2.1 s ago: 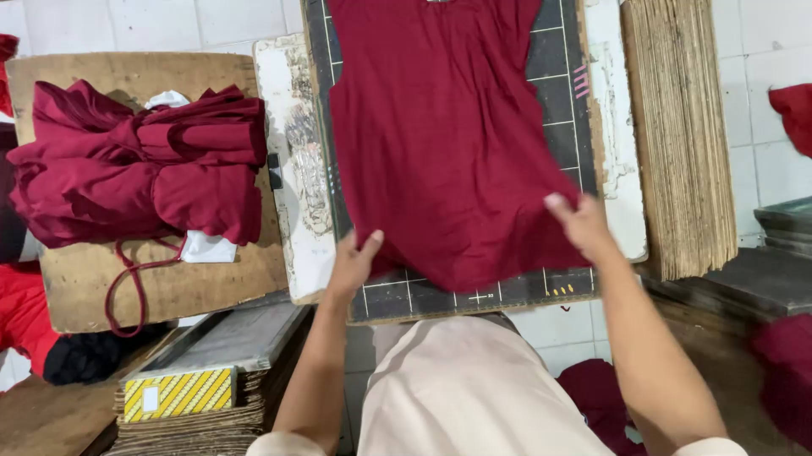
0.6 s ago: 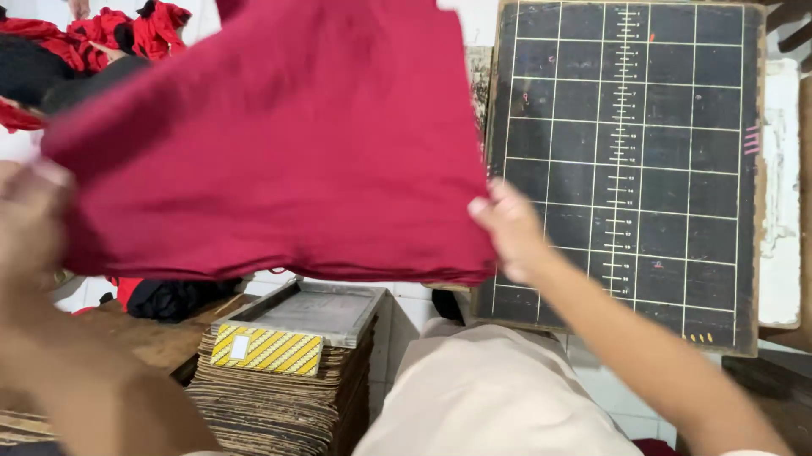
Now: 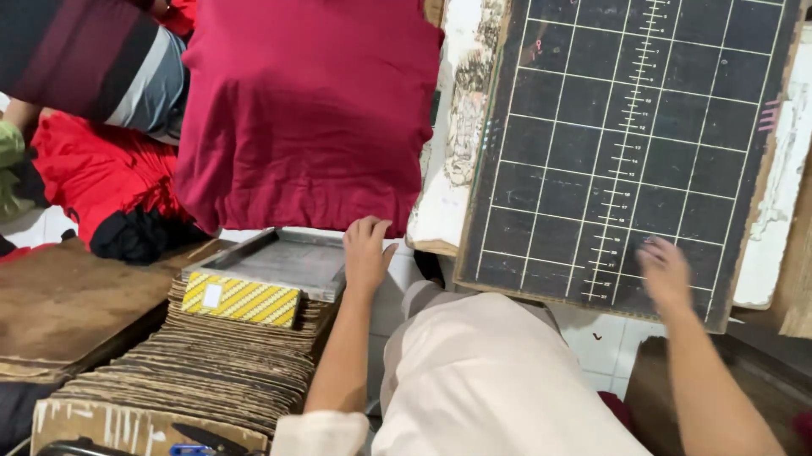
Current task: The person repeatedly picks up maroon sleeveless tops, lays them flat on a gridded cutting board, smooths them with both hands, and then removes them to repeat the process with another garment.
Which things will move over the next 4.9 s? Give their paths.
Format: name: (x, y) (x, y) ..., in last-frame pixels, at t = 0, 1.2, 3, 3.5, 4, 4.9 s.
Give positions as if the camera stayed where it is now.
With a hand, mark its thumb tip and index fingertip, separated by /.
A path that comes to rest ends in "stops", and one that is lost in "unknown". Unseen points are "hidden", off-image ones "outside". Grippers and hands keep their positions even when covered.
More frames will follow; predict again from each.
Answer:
stack of maroon sleeveless tops: (308, 108) (329, 91) stops
maroon sleeveless top: hidden (306, 116) outside outside outside (669, 69)
left hand: (388, 245)/(384, 222) (389, 232)/(383, 231) outside (734, 222)/(715, 211) outside (536, 107)/(537, 106)
right hand: (637, 258)/(648, 247) (659, 308)/(644, 319) outside unknown

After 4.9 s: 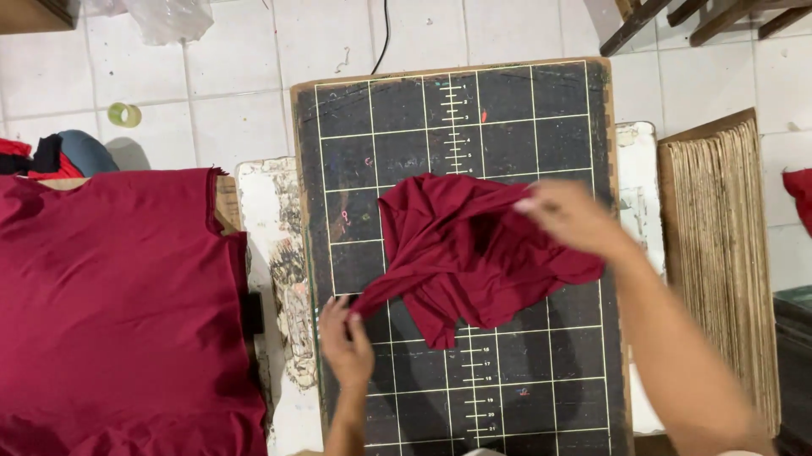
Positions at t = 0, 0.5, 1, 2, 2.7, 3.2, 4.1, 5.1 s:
maroon sleeveless top: (469, 251) (464, 101) (472, 23) (467, 202) (464, 234) (464, 245) (464, 282) (463, 288)
left hand: (348, 314)/(350, 310) outside (41, 168)/(68, 180) (337, 318)/(338, 323) (343, 380)/(343, 390) (340, 387)/(339, 391) (348, 435)/(342, 451) (352, 451)/(348, 447)

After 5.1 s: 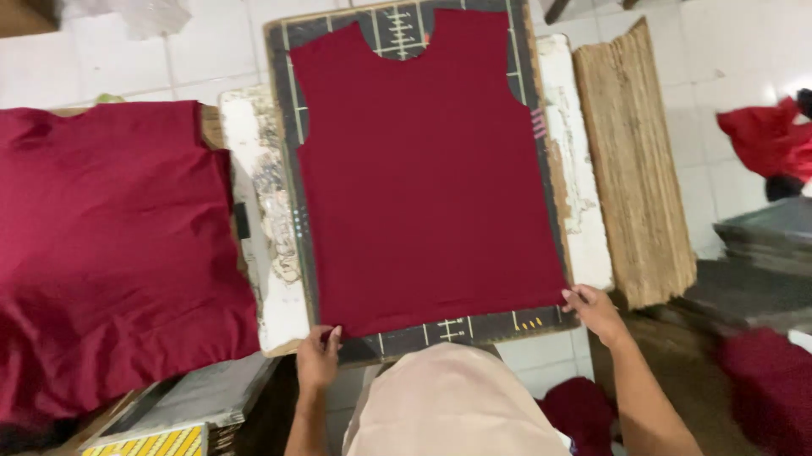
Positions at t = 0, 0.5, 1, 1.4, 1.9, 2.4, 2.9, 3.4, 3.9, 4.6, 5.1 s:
maroon sleeveless top: (425, 184) (433, 206) (433, 209) (439, 192) (428, 182) (429, 176) (426, 167) (427, 166) (430, 173) (432, 175) (432, 180)
left hand: (339, 331)/(335, 333) (400, 353)/(392, 338) (427, 349)/(423, 345) (392, 291)/(384, 260) (359, 231)/(340, 211) (317, 223)/(315, 227) (302, 186)/(293, 183) (304, 186)/(292, 176) (317, 247)/(304, 237) (315, 245)/(298, 236) (352, 274)/(329, 258)
right hand: (566, 294)/(569, 304) (509, 342)/(506, 326) (475, 349)/(472, 343) (455, 367)/(439, 338) (520, 208)/(530, 189) (445, 176)/(439, 143) (315, 184)/(305, 153) (313, 190)/(294, 167) (330, 182)/(328, 146) (321, 252)/(304, 232) (390, 281)/(375, 253)

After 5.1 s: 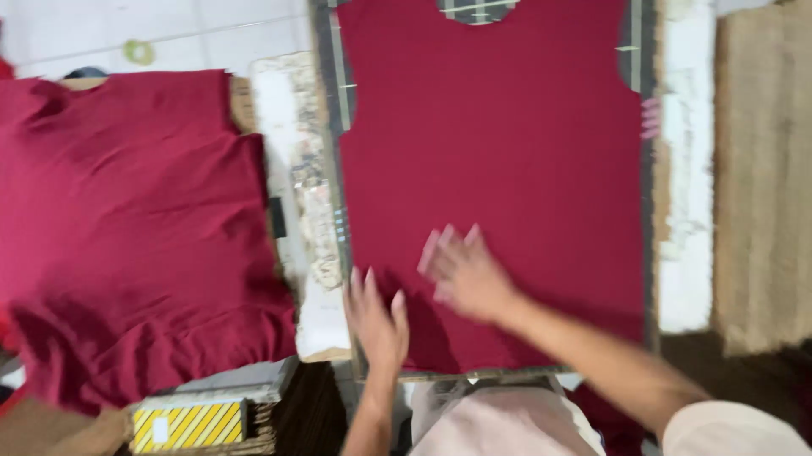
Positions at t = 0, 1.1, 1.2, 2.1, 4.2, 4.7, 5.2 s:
maroon sleeveless top: (495, 184) (517, 187) (508, 199) (520, 258) stops
left hand: (395, 296)/(369, 274) (439, 175)/(393, 144) (439, 208)/(396, 178) (417, 378)/(388, 350) (558, 405)/(530, 367) (557, 407)/(530, 369) (547, 399)/(524, 361)
right hand: (437, 301)/(421, 269) (591, 165)/(626, 134) (589, 207)/(625, 177) (579, 378)/(605, 336) unknown

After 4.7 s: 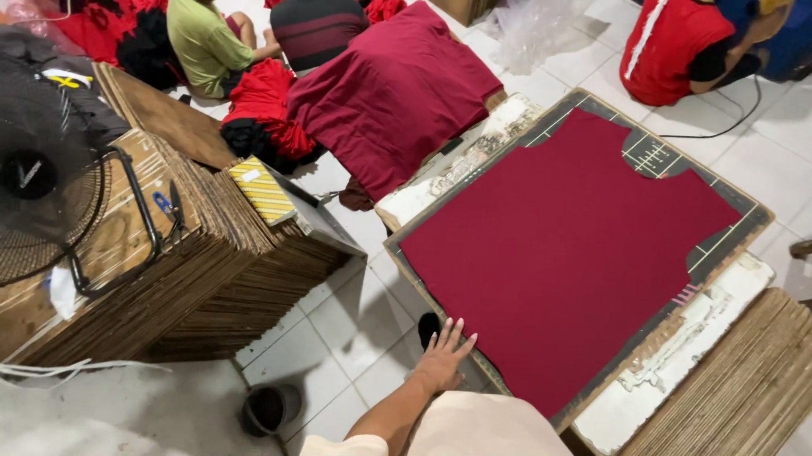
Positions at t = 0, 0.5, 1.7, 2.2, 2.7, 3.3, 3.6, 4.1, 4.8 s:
black gridded board: hidden hidden (735, 432) (698, 431) outside outside (667, 392) (580, 251) (557, 241)
left hand: (461, 377)/(475, 335) (456, 376)/(474, 334) (454, 305)/(455, 305) (452, 320)/(453, 320) (579, 295)/(583, 291) (516, 315)/(528, 307) (460, 277)/(463, 277) (404, 226)/(394, 238) (398, 230)/(395, 225)

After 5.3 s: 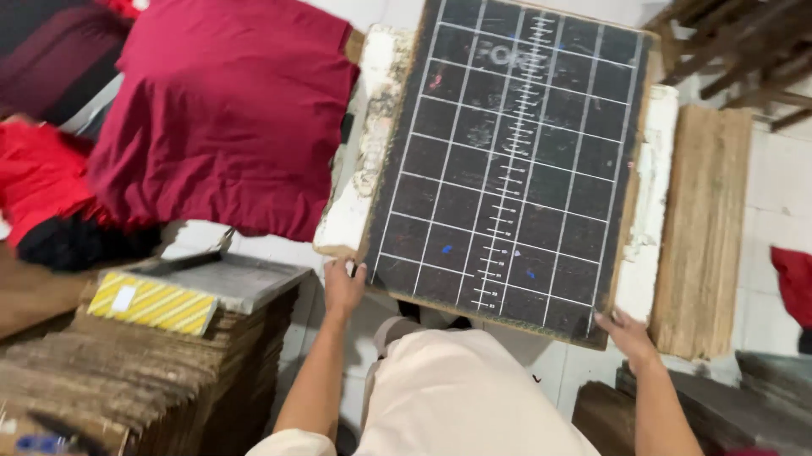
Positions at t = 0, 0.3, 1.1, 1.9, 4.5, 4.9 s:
black gridded board: (514, 158) (515, 163) (496, 144) (495, 173) stops
maroon sleeveless top: hidden hidden (219, 110) (217, 117) (543, 1) outside
left hand: (364, 266)/(352, 258) (374, 308)/(353, 273) (293, 242)/(294, 222) (291, 243)/(291, 242) outside outside
right hand: (594, 315)/(615, 308) (569, 348)/(607, 329) (582, 328)/(620, 319) (555, 325)/(568, 311) unknown

